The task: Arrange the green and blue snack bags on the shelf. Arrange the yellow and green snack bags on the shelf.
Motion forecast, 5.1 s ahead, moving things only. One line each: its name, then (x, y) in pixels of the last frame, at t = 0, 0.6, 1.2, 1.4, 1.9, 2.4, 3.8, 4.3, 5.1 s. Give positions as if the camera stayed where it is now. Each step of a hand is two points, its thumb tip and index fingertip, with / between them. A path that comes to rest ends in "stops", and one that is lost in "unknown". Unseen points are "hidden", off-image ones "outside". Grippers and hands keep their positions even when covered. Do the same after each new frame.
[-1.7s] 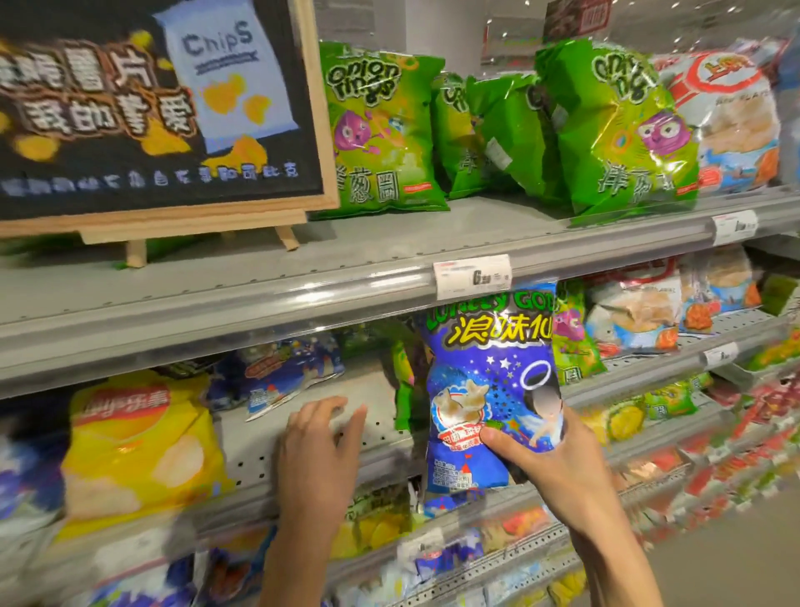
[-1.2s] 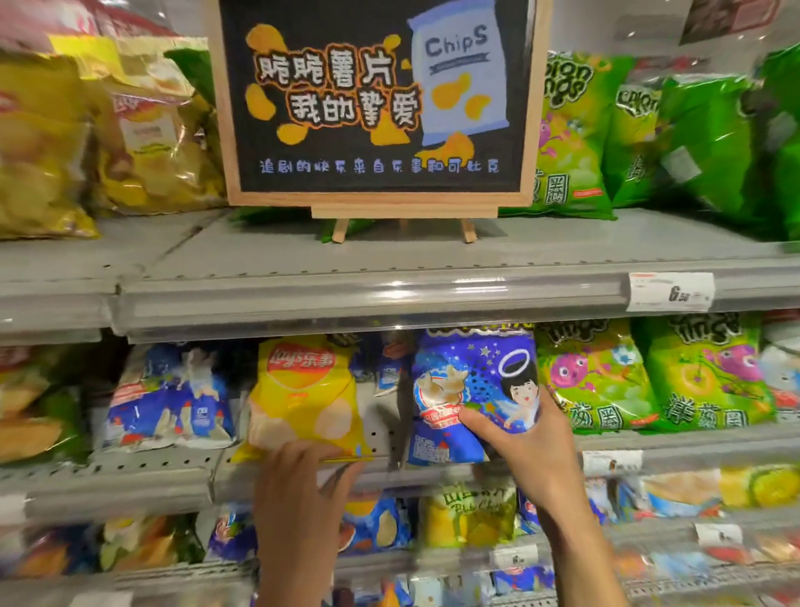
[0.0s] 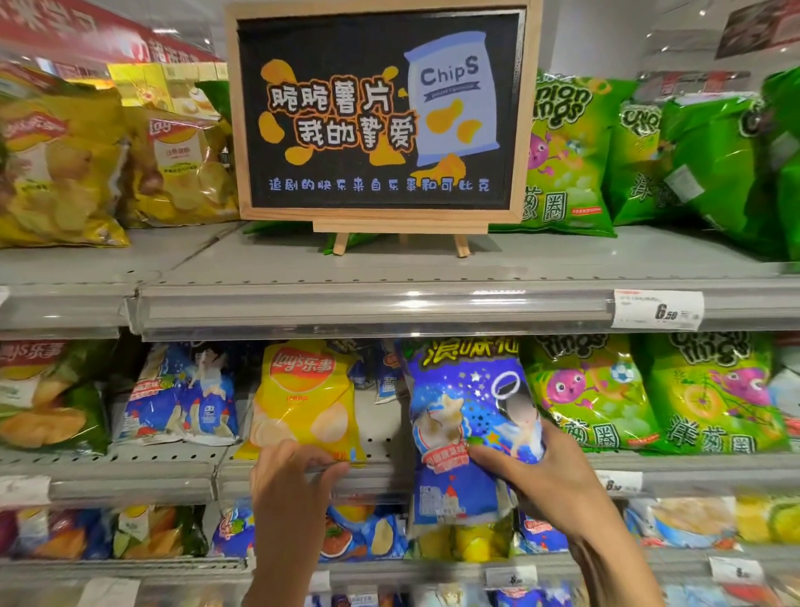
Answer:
blue starry snack bag: (470, 423) (444, 396) (436, 397) (395, 392) stops
blue starry snack bag: (179, 394) (179, 394) (179, 394) (179, 394) (179, 394) (196, 394) (319, 395) (364, 401) (364, 401)
yellow Lay's chip bag: (301, 403) (301, 403) (301, 403) (301, 403) (301, 403) (307, 402) (416, 470) (221, 440) (183, 405)
left hand: (349, 472)/(332, 473) (346, 480)/(332, 474) (330, 461)/(322, 459) (252, 440)/(249, 438) (166, 384)/(131, 372) (193, 404)/(188, 393) (315, 443)/(287, 390) (100, 477)/(92, 461) (95, 479)/(76, 474)
right hand: (473, 459)/(488, 439) (441, 419)/(463, 396) (447, 417)/(489, 389) (416, 407)/(466, 383) (276, 416)/(327, 389) (285, 408)/(330, 388) (387, 506)/(428, 468) (185, 471)/(233, 433) (145, 415)/(209, 387)

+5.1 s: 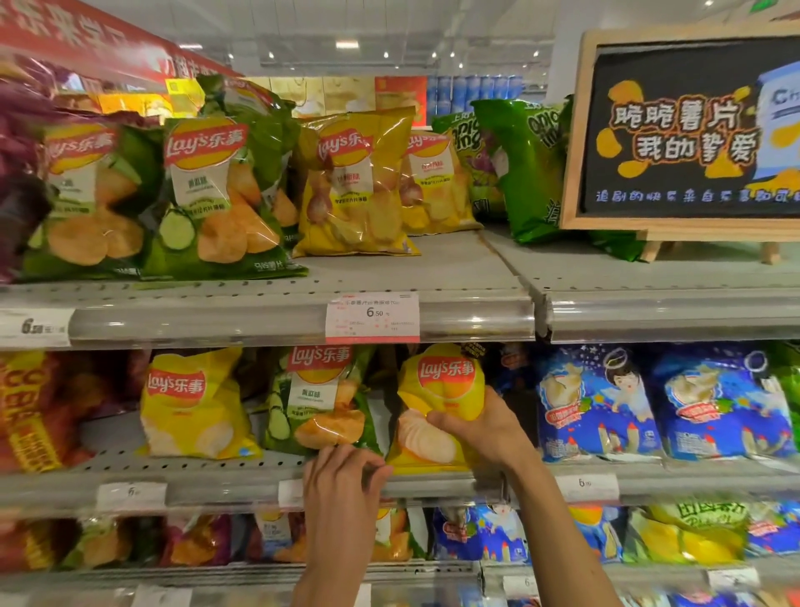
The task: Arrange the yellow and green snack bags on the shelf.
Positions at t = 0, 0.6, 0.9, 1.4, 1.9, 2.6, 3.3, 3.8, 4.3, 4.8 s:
yellow Lay's chip bag: (440, 408) (439, 408) (467, 406) stops
yellow Lay's chip bag: (194, 403) (194, 403) (194, 403) (224, 404) (226, 405) (285, 403) (325, 405) (354, 401) stops
green cucumber Lay's chip bag: (320, 398) (320, 398) (320, 398) (317, 395) (328, 396) (413, 420) (399, 447) (230, 440) (195, 407) (208, 408)
left hand: (392, 480)/(384, 475) (385, 470)/(380, 464) (268, 427)/(257, 419) (193, 401)/(170, 375) (198, 408)/(192, 393) (265, 395)/(252, 382) (292, 412)/(288, 395) (126, 484)/(113, 473) (107, 476)/(103, 477) (113, 477)/(99, 479)
right hand: (430, 418)/(459, 391) (450, 404)/(497, 365) (377, 402)/(414, 369) (274, 409)/(334, 377) (295, 408)/(340, 386) (373, 442)/(421, 415) (353, 494)/(411, 450) (176, 482)/(229, 444) (158, 424)/(203, 393) (169, 425)/(218, 397)

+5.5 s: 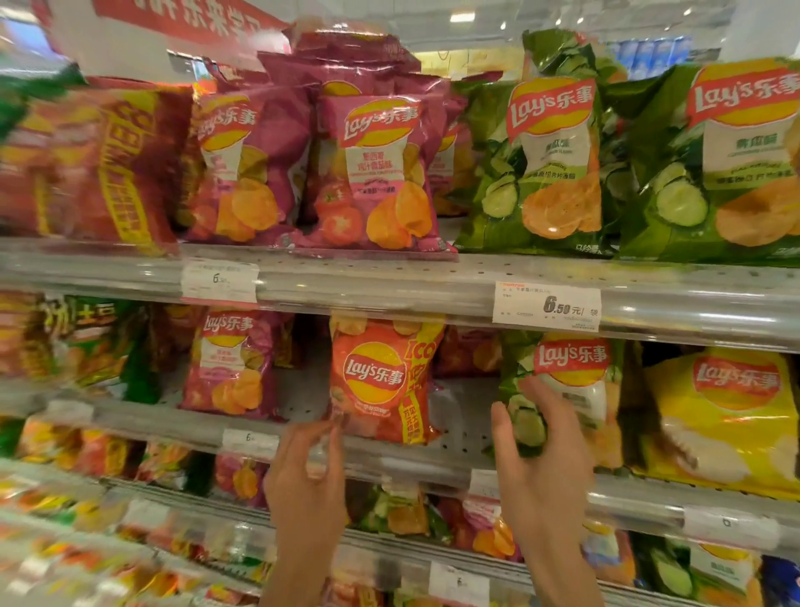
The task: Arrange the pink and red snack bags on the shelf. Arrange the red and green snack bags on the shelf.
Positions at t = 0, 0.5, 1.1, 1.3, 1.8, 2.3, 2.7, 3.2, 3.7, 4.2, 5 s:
pink tomato Lay's chip bag: (234, 363) (251, 369) (264, 368) (257, 365) (351, 372) (395, 379) (376, 378) (409, 383) stops
red Lay's chip bag: (381, 379) (376, 376) (377, 382) (377, 380) (463, 415) (495, 455) (412, 436) (231, 385) (235, 362) (219, 358) (218, 360)
left hand: (336, 432)/(336, 426) (226, 359)/(193, 344) (242, 369)/(242, 351) (238, 360)/(233, 343) (332, 381)/(319, 347) (382, 393)/(365, 355) (351, 411)/(347, 384) (189, 420)/(180, 408) (179, 412)/(169, 406) (183, 416)/(168, 412) (133, 403)/(130, 393)
right hand: (499, 406)/(523, 377) (335, 392)/(413, 353) (351, 385)/(404, 364) (350, 376)/(410, 355) (422, 431)/(482, 410) (447, 481)/(518, 454) (369, 468)/(441, 431) (183, 400)/(267, 372) (193, 367)/(273, 351) (171, 352)/(272, 347) (181, 370)/(238, 354)

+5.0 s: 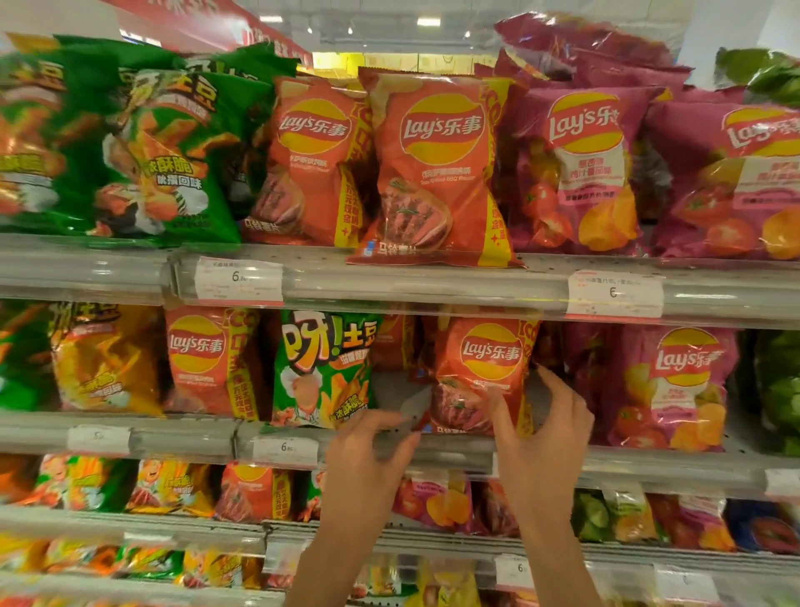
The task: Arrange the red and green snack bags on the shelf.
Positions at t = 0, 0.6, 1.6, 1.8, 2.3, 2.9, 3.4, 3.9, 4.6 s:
red Lay's chip bag: (212, 362) (212, 362) (206, 360) (202, 358) (280, 362) (286, 368) (241, 365) stops
green potato stick bag: (322, 369) (322, 369) (331, 372) (345, 369) (443, 414) (430, 427) (272, 445) (180, 390) (205, 358)
left hand: (417, 434)/(405, 423) (191, 408)/(167, 397) (226, 378)/(205, 343) (223, 373)/(201, 338) (305, 379)/(277, 342) (315, 386)/(287, 354) (199, 406)/(198, 384) (84, 430)/(69, 418) (92, 425)/(69, 423)
right hand: (492, 393)/(538, 371) (292, 404)/(367, 373) (275, 379)/(350, 347) (290, 373)/(363, 345) (378, 436)/(455, 398) (368, 461)/(433, 412) (206, 492)/(289, 436) (106, 395)/(229, 376) (159, 356)/(250, 340)

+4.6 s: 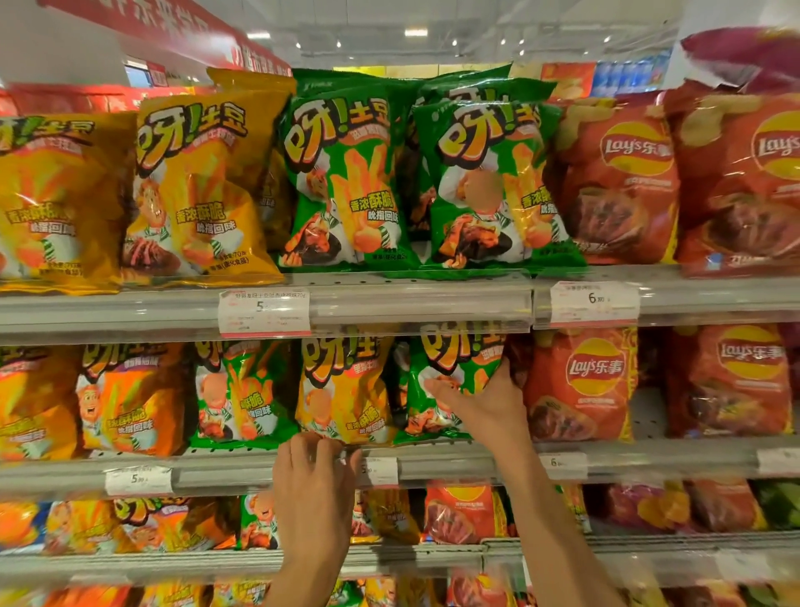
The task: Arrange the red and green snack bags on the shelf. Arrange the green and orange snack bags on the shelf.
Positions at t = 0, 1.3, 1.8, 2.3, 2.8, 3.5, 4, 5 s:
green potato stick bag: (455, 382) (440, 389) stops
green potato stick bag: (242, 393) (242, 393) (242, 393) (234, 393) (219, 398) (133, 437) (47, 475) (275, 396)
yellow potato stick bag: (346, 389) (346, 389) (346, 389) (343, 389) (347, 390) (329, 388) (295, 402) (471, 482)
left hand: (353, 460)/(334, 460) (331, 470)/(324, 469) (202, 430)/(190, 416) (238, 398)/(230, 386) (238, 399)/(248, 382) (188, 443)/(201, 403) (127, 504)/(141, 446) (348, 408)/(323, 379)
right hand: (427, 384)/(481, 360) (422, 412)/(484, 394) (345, 427)/(390, 399) (288, 394)/(362, 371) (300, 393)/(352, 370) (281, 384)/(328, 369) (246, 395)/(300, 385) (426, 519)/(479, 476)

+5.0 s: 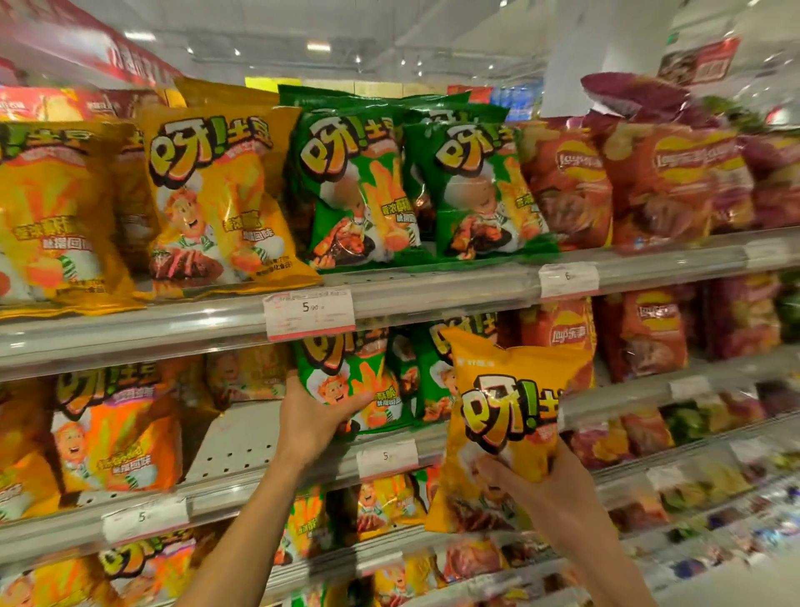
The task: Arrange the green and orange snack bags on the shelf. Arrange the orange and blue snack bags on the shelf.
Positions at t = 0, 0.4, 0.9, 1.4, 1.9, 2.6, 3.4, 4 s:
yellow potato stick bag: (502, 432) (475, 435) (323, 463) (227, 427) (188, 420) (205, 414) (167, 421) (167, 421)
left hand: (372, 397)/(336, 377) (371, 408)/(314, 396) (188, 485)/(183, 487) (107, 516)/(107, 507) (121, 509)/(107, 510) (123, 502)/(111, 507) outside outside
right hand: (482, 464)/(504, 428) (452, 467)/(483, 429) (285, 512)/(329, 458) (190, 437)/(251, 410) (151, 422)/(215, 404) (162, 429)/(234, 384) (154, 442)/(243, 416) (16, 443)/(131, 409)

